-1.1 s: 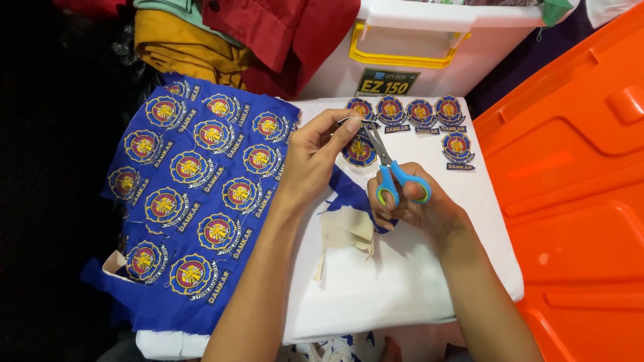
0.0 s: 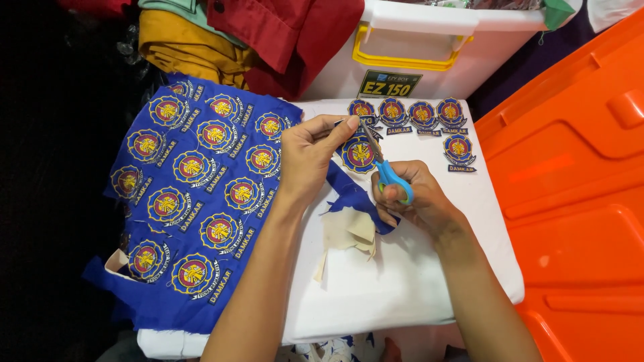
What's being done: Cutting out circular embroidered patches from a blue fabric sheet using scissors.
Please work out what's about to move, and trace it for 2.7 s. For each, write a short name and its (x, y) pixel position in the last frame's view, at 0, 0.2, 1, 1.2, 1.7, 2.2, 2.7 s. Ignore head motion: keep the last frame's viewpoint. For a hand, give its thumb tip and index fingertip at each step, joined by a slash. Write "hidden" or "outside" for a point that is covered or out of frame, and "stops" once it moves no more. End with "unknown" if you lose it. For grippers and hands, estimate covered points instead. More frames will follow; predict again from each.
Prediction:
blue-handled scissors: (383, 166) (384, 165) (423, 138) (421, 140) (422, 138) (415, 141) (417, 140)
round embroidered DAMKAR patch: (359, 150) (359, 149) (373, 159) (382, 167) (390, 164) stops
left hand: (361, 120)/(360, 119) (361, 120)/(360, 118) (378, 134)/(376, 128) (387, 145)/(387, 135) (387, 149)/(390, 141) (388, 151)/(387, 149) (388, 152)/(385, 150)
right hand: (384, 188)/(388, 201) (384, 189)/(389, 201) (387, 155)/(411, 167) (393, 153)/(421, 166) (395, 150)/(423, 164) (391, 155)/(420, 168) (391, 155)/(421, 167)

